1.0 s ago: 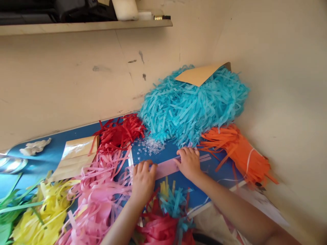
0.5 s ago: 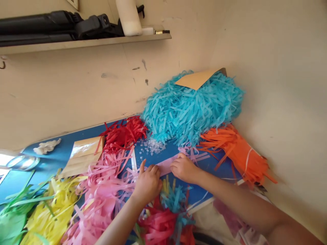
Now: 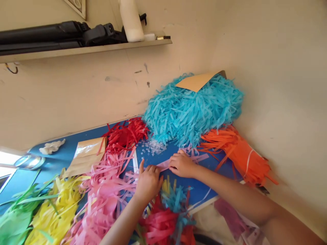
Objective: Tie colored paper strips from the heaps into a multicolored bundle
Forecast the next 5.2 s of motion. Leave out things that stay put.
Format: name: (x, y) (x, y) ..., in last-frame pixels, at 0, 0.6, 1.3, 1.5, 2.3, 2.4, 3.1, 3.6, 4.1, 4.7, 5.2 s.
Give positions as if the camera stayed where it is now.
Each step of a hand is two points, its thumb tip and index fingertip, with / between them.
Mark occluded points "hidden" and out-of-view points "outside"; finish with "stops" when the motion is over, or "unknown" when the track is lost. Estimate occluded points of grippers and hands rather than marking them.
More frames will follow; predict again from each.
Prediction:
left hand: (159, 174)/(160, 173) (154, 166)/(152, 172) (155, 167)/(159, 167) (158, 169)/(160, 167) (153, 166)/(153, 170) (153, 166)/(153, 171) (156, 166)/(158, 167) (157, 163)/(158, 164) (155, 167)/(156, 168) (153, 166)/(153, 168) (157, 168)/(163, 166)
right hand: (170, 167)/(171, 168) (170, 159)/(173, 162) (167, 166)/(169, 167) (167, 163)/(170, 164) (171, 157)/(173, 159) (171, 157)/(174, 159) (165, 160)/(167, 161) (163, 161)/(165, 159) (168, 162)/(169, 163) (172, 159)/(173, 159) (163, 164)/(164, 164)

